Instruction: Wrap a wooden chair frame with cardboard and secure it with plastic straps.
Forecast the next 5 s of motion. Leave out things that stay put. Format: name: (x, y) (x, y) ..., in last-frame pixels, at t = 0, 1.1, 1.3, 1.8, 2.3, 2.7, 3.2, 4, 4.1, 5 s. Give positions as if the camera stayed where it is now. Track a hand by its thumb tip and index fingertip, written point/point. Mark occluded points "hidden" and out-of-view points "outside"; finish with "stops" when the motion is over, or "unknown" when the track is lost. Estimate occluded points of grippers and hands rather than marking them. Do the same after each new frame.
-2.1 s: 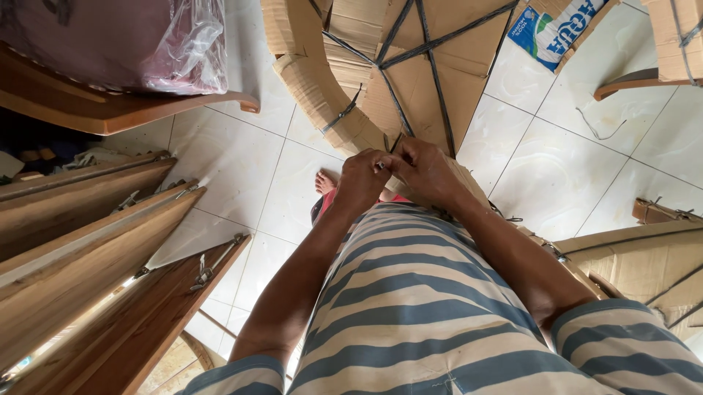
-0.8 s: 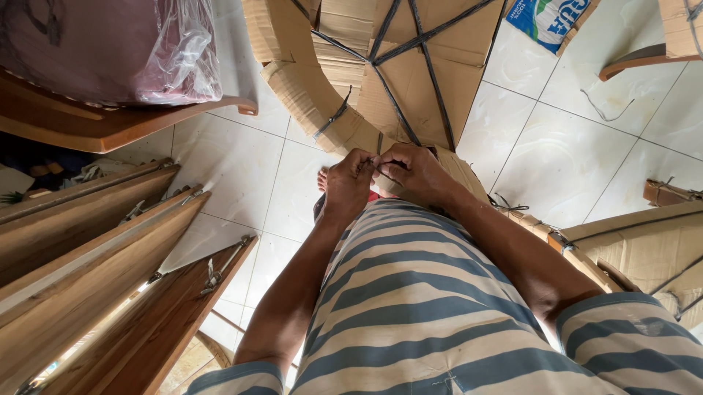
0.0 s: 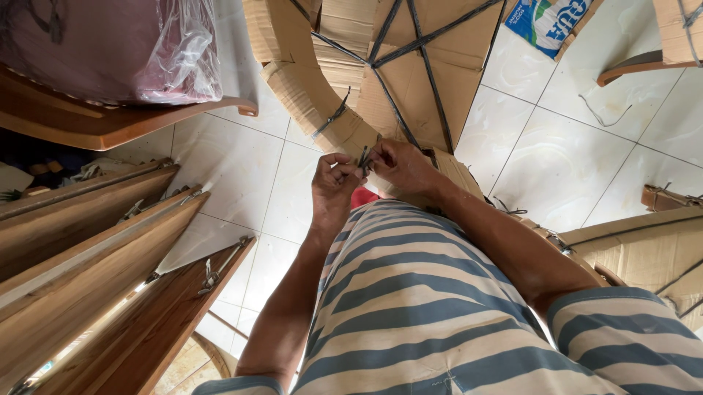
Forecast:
left hand: (360, 171)/(347, 159) (356, 177)/(344, 166) (352, 174)/(340, 162) (364, 173)/(371, 163) (365, 175)/(373, 166) (365, 168)/(371, 161) (361, 165)/(366, 159) (357, 164)/(363, 156) (354, 161)/(360, 153) (359, 176)/(351, 152)
right hand: (375, 164)/(375, 161) (374, 146)/(380, 159) (374, 148)/(383, 156) (364, 165)/(376, 165) (371, 155)/(359, 155) (373, 161)/(370, 164) (360, 164)/(356, 154) (362, 163)/(360, 159) (360, 162)/(358, 160) (365, 157)/(359, 156)

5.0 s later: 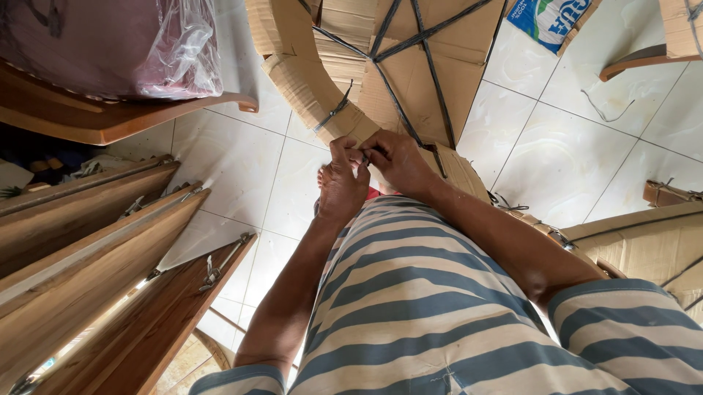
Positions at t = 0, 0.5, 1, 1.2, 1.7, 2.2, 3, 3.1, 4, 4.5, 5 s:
left hand: (361, 169)/(353, 146) (360, 167)/(353, 144) (356, 164)/(351, 145) (356, 161)/(357, 150) (358, 159)/(363, 157) (365, 161)/(364, 159) (359, 165)/(358, 170) (359, 166)/(358, 171) (336, 203)/(330, 200) (305, 242)/(303, 243) (295, 233)/(293, 233)
right hand: (367, 150)/(361, 149) (365, 156)/(359, 153) (366, 155)/(364, 155) (364, 155)/(367, 159) (370, 152)/(366, 161) (367, 152)/(366, 163) (367, 151)/(374, 154) (369, 149)/(374, 154) (413, 147)/(408, 146) (402, 178)/(401, 165) (396, 170)/(400, 169)

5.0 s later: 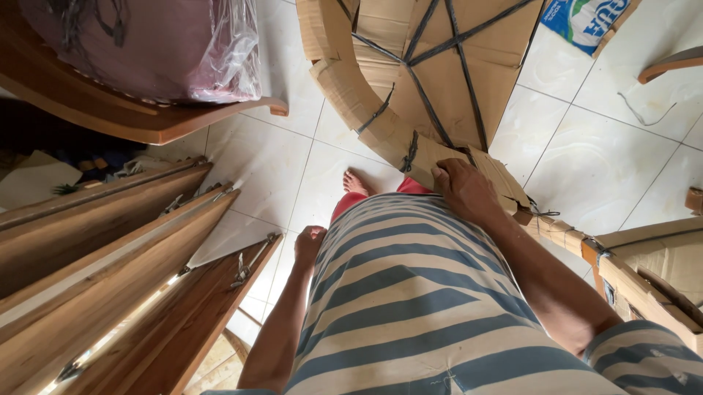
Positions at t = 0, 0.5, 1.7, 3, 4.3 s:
left hand: (327, 230)/(324, 231) (319, 227)/(317, 226) (123, 122)/(113, 136) (124, 110)/(105, 123) (93, 68)/(98, 58)
right hand: (435, 167)/(437, 167) (430, 167)/(434, 168) (441, 158)/(438, 158) outside (22, 4)/(38, 25)

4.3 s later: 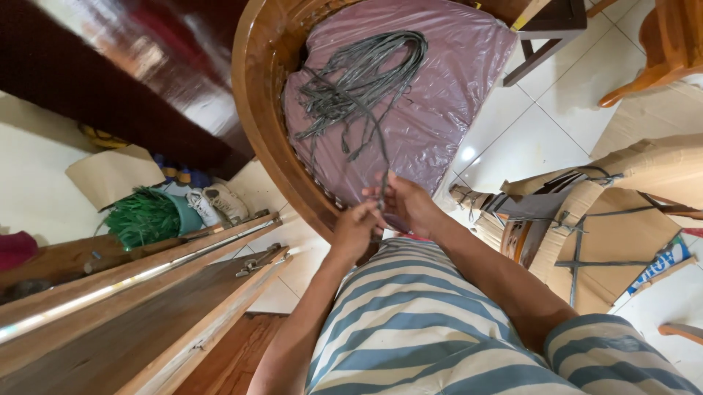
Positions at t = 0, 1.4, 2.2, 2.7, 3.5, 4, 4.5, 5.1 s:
long dark plastic strap: (382, 181) (422, 276) (516, 348) outside outside outside outside (582, 366)
left hand: (377, 212)/(380, 204) (399, 248)/(412, 251) (435, 277)/(440, 280) (522, 319)/(514, 324) (511, 334)/(501, 347) (513, 334)/(508, 348) (503, 393)/outside (438, 383)/(432, 385)
right hand: (386, 172)/(371, 177) (414, 278)/(407, 271) (521, 356)/(514, 357) outside outside outside outside/(612, 392) (565, 374)/(561, 364)

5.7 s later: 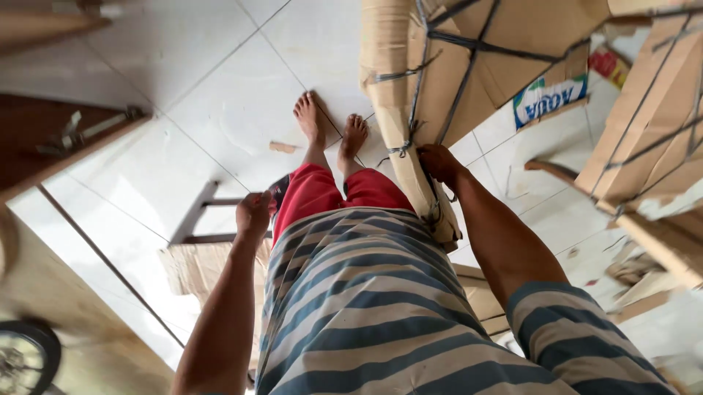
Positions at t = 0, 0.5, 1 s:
long dark plastic strap: (404, 159) (388, 170) (393, 167)
left hand: (269, 192)/(271, 196) (346, 195)/(347, 189) (381, 183)/(371, 165)
right hand: (420, 167)/(418, 171) (428, 163)/(430, 168) (437, 169)/(439, 171)

